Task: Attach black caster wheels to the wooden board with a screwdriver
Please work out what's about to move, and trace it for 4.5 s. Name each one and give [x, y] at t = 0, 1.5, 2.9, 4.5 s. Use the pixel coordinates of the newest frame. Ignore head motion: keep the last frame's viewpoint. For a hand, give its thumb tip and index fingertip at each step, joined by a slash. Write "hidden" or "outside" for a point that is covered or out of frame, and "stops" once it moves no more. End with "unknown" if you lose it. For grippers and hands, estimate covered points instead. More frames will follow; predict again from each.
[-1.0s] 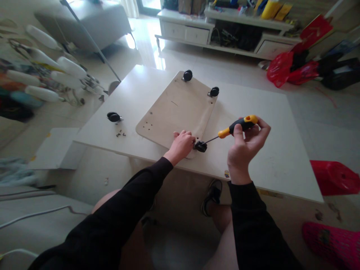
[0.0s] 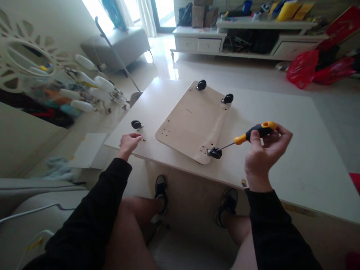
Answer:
yellow and black screwdriver: [250, 136] [253, 138] [249, 134] [355, 179]
pale wooden board: [194, 121] [194, 121] [194, 121] [248, 141]
black caster wheel: [215, 153] [218, 153] [146, 118] [143, 122]
black caster wheel: [201, 85] [201, 85] [201, 85] [201, 108]
left hand: [143, 137]/[142, 137] [216, 157]/[215, 151] [150, 122]/[144, 119] [252, 149]/[248, 147]
right hand: [252, 133]/[271, 126] [255, 133]/[277, 127] [260, 128]/[278, 131] [344, 180]/[348, 164]

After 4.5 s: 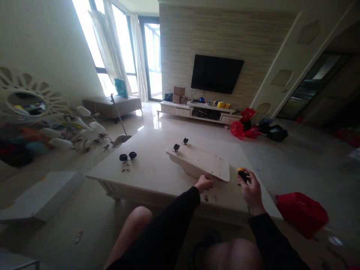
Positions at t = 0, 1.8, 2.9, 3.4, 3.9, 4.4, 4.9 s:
yellow and black screwdriver: [242, 174] [193, 161] [182, 158] [182, 158] [178, 157] [175, 157] [178, 159]
pale wooden board: [200, 162] [189, 165] stops
black caster wheel: [176, 147] [177, 171] [177, 171] [178, 171] [176, 171] [176, 175] [176, 175]
left hand: [207, 171]/[206, 170] [171, 181]/[166, 174] [173, 173]/[174, 169] [173, 172]/[175, 169] [177, 171]/[180, 169] [179, 172]/[177, 172] [180, 172]/[179, 173]
right hand: [237, 174]/[241, 169] [191, 157]/[200, 150] [181, 157]/[189, 149] [180, 157]/[188, 149] [179, 157]/[183, 146] [171, 160]/[178, 152] [171, 160]/[180, 153]

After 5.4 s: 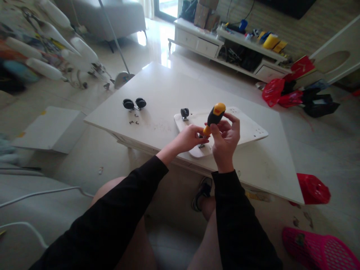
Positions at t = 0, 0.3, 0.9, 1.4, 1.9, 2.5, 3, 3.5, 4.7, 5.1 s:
yellow and black screwdriver: [212, 121] [213, 122] [216, 121] [212, 122] [210, 122] [210, 121] [211, 122] [211, 122] [210, 122] [239, 121]
left hand: [209, 140]/[207, 141] [208, 140]/[205, 141] [207, 140]/[207, 142] [206, 141]/[206, 143] [204, 141]/[205, 143] [206, 140]/[206, 142] [206, 141]/[206, 142] [205, 141]/[205, 142] [206, 144]/[205, 144] [195, 146]/[198, 146]
right hand: [209, 125]/[222, 115] [205, 127]/[221, 115] [212, 126]/[226, 115] [209, 127]/[220, 114] [206, 128]/[216, 113] [200, 129]/[214, 117] [199, 129]/[215, 117] [199, 129]/[216, 117] [205, 127]/[217, 116] [239, 120]/[249, 117]

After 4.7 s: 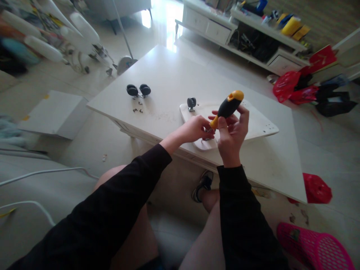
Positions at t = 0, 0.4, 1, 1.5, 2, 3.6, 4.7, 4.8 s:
yellow and black screwdriver: [223, 112] [255, 112] [253, 113] [252, 112] [252, 113] [253, 109] [243, 115] [243, 115]
small dark screw: hidden [204, 136] [208, 139] [208, 138] [208, 139] [148, 104] [158, 112] [158, 112]
left hand: [214, 137]/[213, 136] [201, 138]/[205, 138] [205, 140]/[206, 139] [205, 140]/[204, 140] [206, 141]/[205, 139] [148, 105]/[147, 106] [201, 137]/[211, 125] [201, 136]/[209, 126]
right hand: [217, 116]/[231, 105] [254, 111]/[266, 109] [249, 113]/[263, 110] [249, 113]/[262, 109] [249, 112]/[260, 109] [250, 109]/[261, 107] [236, 117]/[253, 112] [236, 117]/[252, 112]

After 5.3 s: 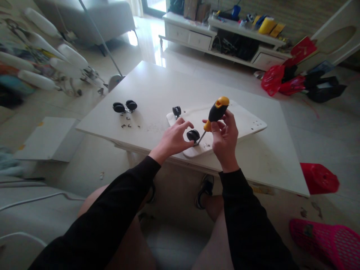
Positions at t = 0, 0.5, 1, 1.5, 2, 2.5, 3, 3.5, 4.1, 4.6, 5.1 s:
yellow and black screwdriver: [214, 116] [212, 116] [214, 116] [212, 116] [213, 118] [214, 117] [223, 120] [246, 120] [243, 120] stops
left hand: [192, 141]/[194, 129] [205, 134]/[207, 135] [207, 135]/[206, 135] [207, 134]/[208, 134] [208, 136]/[206, 136] [208, 136]/[204, 137] [208, 136]/[207, 136] [198, 144]/[200, 147] [200, 142]/[199, 145] [199, 140]/[199, 144] [196, 139]/[203, 134]
right hand: [211, 122]/[218, 109] [211, 121]/[218, 109] [204, 119]/[217, 112] [201, 122]/[214, 111] [202, 122]/[215, 111] [203, 121]/[217, 110] [208, 120]/[220, 108] [233, 112]/[252, 103] [231, 113]/[246, 105] [229, 114]/[244, 106] [228, 113]/[244, 108]

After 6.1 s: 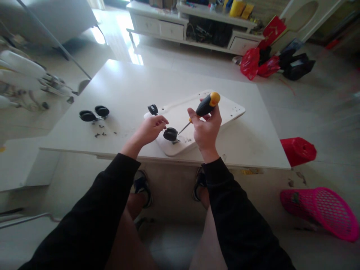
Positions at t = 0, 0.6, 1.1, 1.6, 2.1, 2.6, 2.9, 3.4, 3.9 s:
yellow and black screwdriver: [200, 112] [219, 108] [217, 108] [212, 106] [209, 98] [175, 107] [169, 109] stops
black caster wheel: [170, 134] [170, 134] [170, 134] [170, 134] [170, 134] [178, 134] stops
small dark screw: [166, 125] [177, 122] [120, 122] [106, 128] [113, 126] stops
left hand: [165, 125]/[168, 126] [178, 126]/[178, 123] [121, 123]/[123, 121] [109, 129]/[108, 126] [162, 141]/[165, 143] [163, 136]/[175, 133] stops
right hand: [188, 107]/[200, 100] [210, 99]/[222, 97] [207, 99]/[220, 98] [201, 98]/[216, 96] [202, 97]/[213, 98] [165, 114]/[177, 104] [159, 117]/[171, 105] stops

